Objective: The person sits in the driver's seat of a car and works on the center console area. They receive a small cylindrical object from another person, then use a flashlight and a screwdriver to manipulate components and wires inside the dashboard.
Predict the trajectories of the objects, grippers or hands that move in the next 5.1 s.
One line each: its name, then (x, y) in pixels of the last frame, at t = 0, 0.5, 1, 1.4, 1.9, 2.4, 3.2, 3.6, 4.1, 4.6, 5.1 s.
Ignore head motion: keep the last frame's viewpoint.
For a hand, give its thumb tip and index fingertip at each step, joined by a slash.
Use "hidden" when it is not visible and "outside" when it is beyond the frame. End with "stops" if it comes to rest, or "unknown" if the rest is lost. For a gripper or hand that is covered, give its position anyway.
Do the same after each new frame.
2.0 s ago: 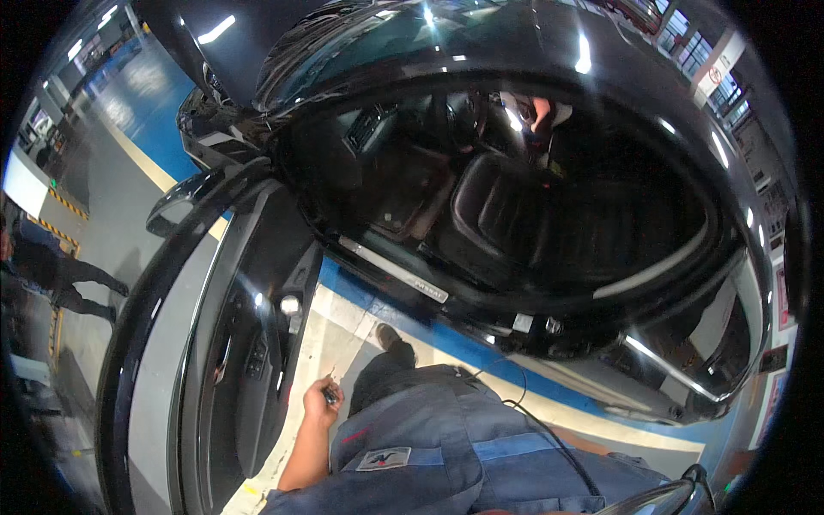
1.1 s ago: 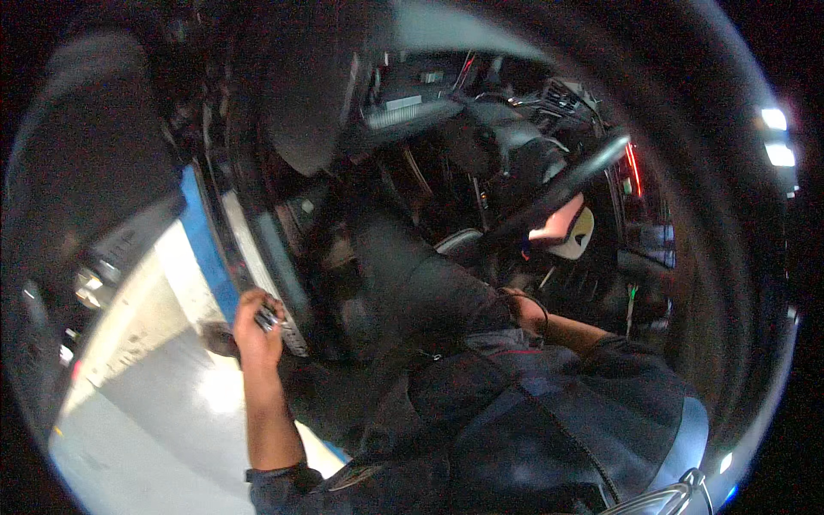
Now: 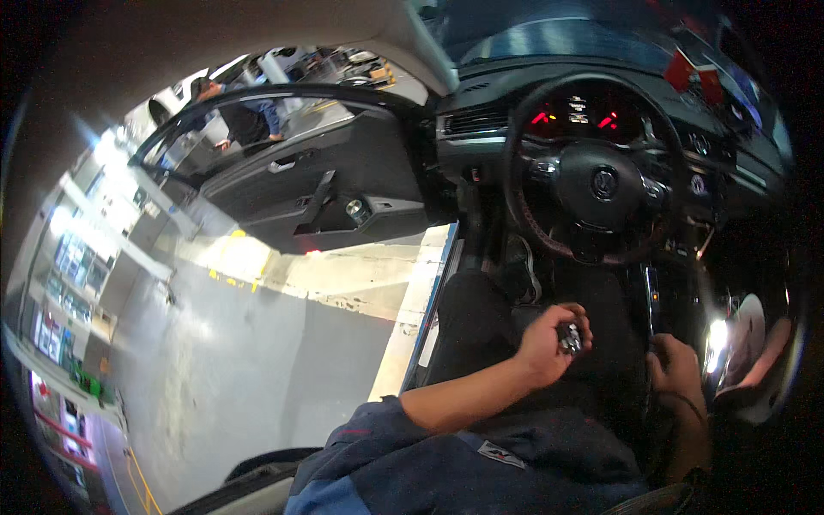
black and silver cylindrical switch: (569, 341) (597, 363) (594, 355) (589, 347) (588, 337) (351, 284) (307, 299) (294, 296) stops
black cylindrical start-stop button with chrome rim: (570, 331) (616, 347) (625, 336) (622, 329) (627, 326) (624, 327) (617, 332) (618, 331) (621, 327) (628, 325) (600, 287)
left hand: (568, 314)/(579, 312) (589, 323)/(600, 328) (583, 321)/(604, 318) (581, 318)/(600, 315) (577, 308)/(595, 308) (309, 298)/(334, 261) (264, 312)/(289, 289) (236, 311)/(253, 296) (225, 327)/(232, 299) (238, 300)/(246, 283) (560, 279)/(558, 281)
right hand: (648, 362)/(654, 346) (603, 357)/(609, 331) (618, 350)/(617, 324) (618, 342)/(618, 323) (621, 339)/(619, 316) (612, 335)/(614, 319) (606, 340)/(612, 322) (609, 339)/(614, 323) (612, 336)/(616, 320) (621, 334)/(624, 322) (609, 301)/(611, 280)

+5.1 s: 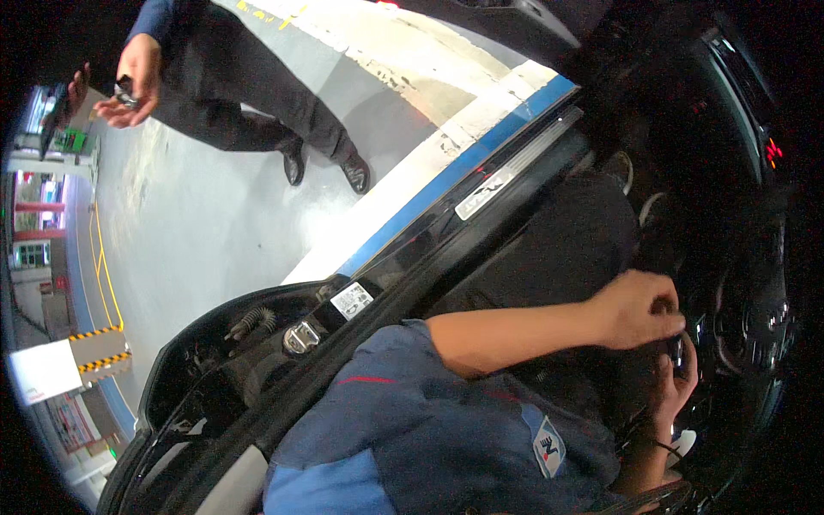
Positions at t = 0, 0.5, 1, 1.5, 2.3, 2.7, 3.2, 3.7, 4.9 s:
black cylindrical start-stop button with chrome rim: (677, 350) (663, 300) (662, 387) (666, 427) (665, 422) (662, 419) (660, 404) (666, 417) (671, 414)
left hand: (677, 325)/(667, 310) (661, 279)/(653, 272) (659, 374)/(664, 363) (670, 407)/(664, 416) (662, 406)/(669, 401) (657, 404)/(664, 402) (655, 390)/(660, 389) (671, 322)/(667, 317) (662, 312)/(656, 310)
right hand: (663, 356)/(676, 334) (655, 310)/(671, 291) (652, 396)/(677, 382) (667, 441)/(677, 430) (666, 432)/(683, 421) (663, 433)/(677, 420) (662, 417)/(668, 406) (664, 419)/(667, 414) (667, 414)/(675, 407)

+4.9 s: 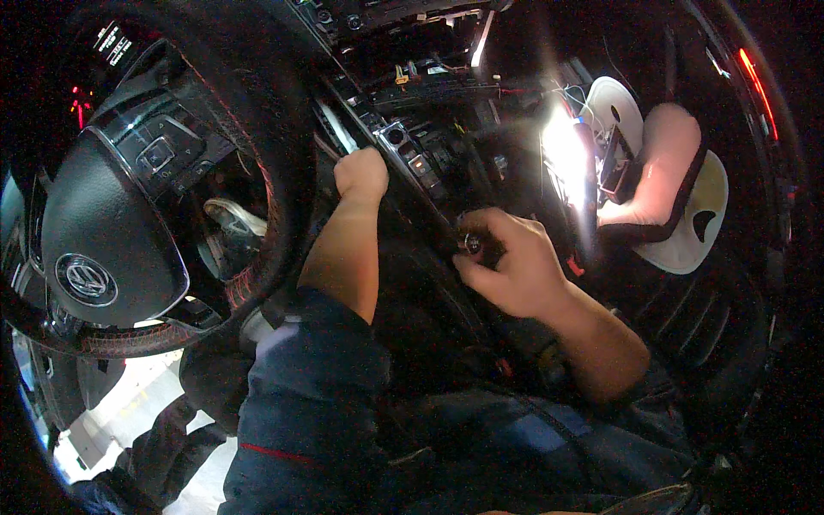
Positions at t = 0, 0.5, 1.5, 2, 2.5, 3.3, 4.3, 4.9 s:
left hand: (369, 164)/(370, 169) (364, 154)/(361, 159) (331, 161)/(333, 167) (349, 144)/(354, 150) (372, 152)/(376, 155) (382, 153)/(387, 152) (380, 159)/(400, 156) (369, 158)/(390, 152)
right hand: (465, 261)/(467, 226) (459, 262)/(461, 226) (458, 272)/(460, 237) (404, 223)/(410, 216) (374, 219)/(379, 218) (377, 223)/(378, 217) (410, 234)/(414, 232) (421, 232)/(423, 226)

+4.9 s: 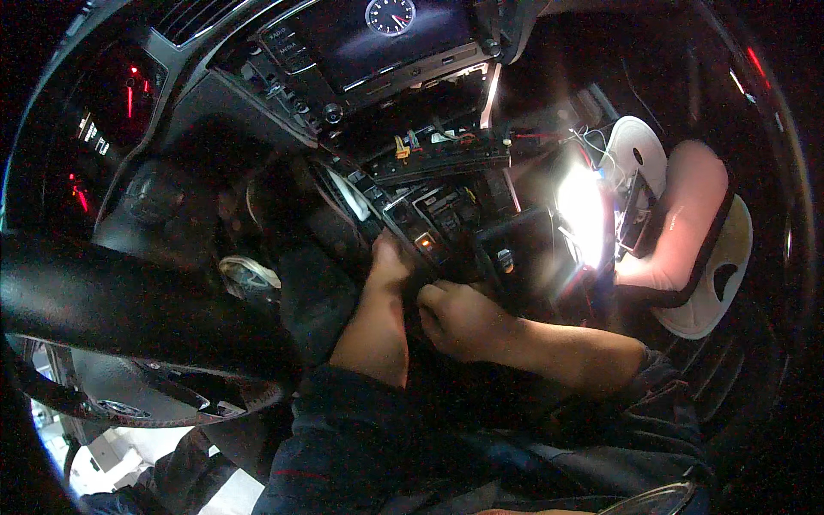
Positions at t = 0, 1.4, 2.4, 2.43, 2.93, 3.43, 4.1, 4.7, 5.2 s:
left hand: (379, 220)/(401, 213) (375, 214)/(397, 203) (386, 210)/(407, 198) stops
right hand: (426, 314)/(429, 307) (425, 313)/(424, 304) (416, 307)/(424, 293) (414, 308)/(422, 294) (415, 330)/(424, 321) (422, 308)/(431, 302) (428, 303)/(434, 293) (425, 305)/(431, 294) (421, 304)/(432, 294)

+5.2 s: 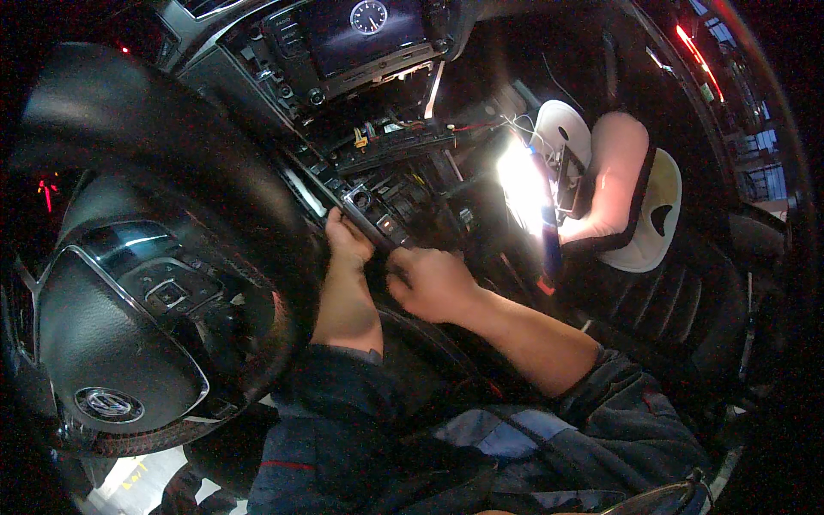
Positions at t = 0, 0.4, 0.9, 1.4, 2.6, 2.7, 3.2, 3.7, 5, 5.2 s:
right hand: (393, 278)/(400, 269) (393, 281)/(401, 269) (392, 282)/(400, 267) (393, 282)/(400, 270) (351, 213)/(372, 205) (350, 212)/(367, 203) (358, 211)/(364, 205) (360, 213)/(362, 205) (366, 147)/(359, 134) (402, 137)/(381, 117)

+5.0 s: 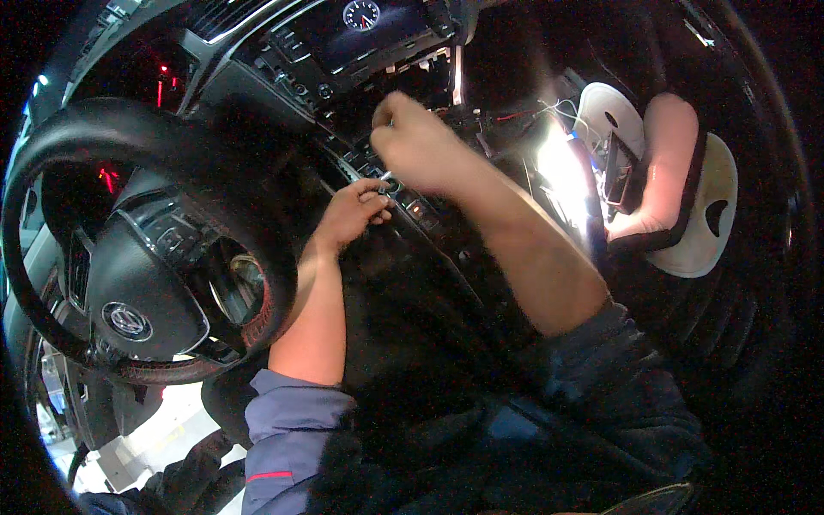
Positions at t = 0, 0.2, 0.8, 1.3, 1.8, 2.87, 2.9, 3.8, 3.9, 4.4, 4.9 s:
black cylindrical start-stop button with chrome rim: hidden (421, 116) (333, 231) (399, 182) (402, 180) (388, 179) (387, 179) (378, 193) (381, 194) (387, 188) (391, 188)
left hand: (386, 197)/(388, 187) (384, 193)/(386, 187) (365, 201)/(372, 182) (379, 196)/(379, 186) (382, 198)/(382, 185) (375, 188)/(381, 185) (373, 186)/(380, 184) (353, 178)/(375, 185) (357, 181)/(376, 183) (380, 198)/(378, 180) (390, 197)/(384, 185)
right hand: (378, 133)/(377, 123) (412, 122)/(396, 105) (339, 204)/(326, 204) (415, 172)/(403, 168) (415, 164)/(403, 162) (382, 193)/(389, 162) (382, 193)/(389, 162) (383, 203)/(379, 183) (384, 202)/(381, 180) (385, 201)/(382, 174) (391, 199)/(382, 176)

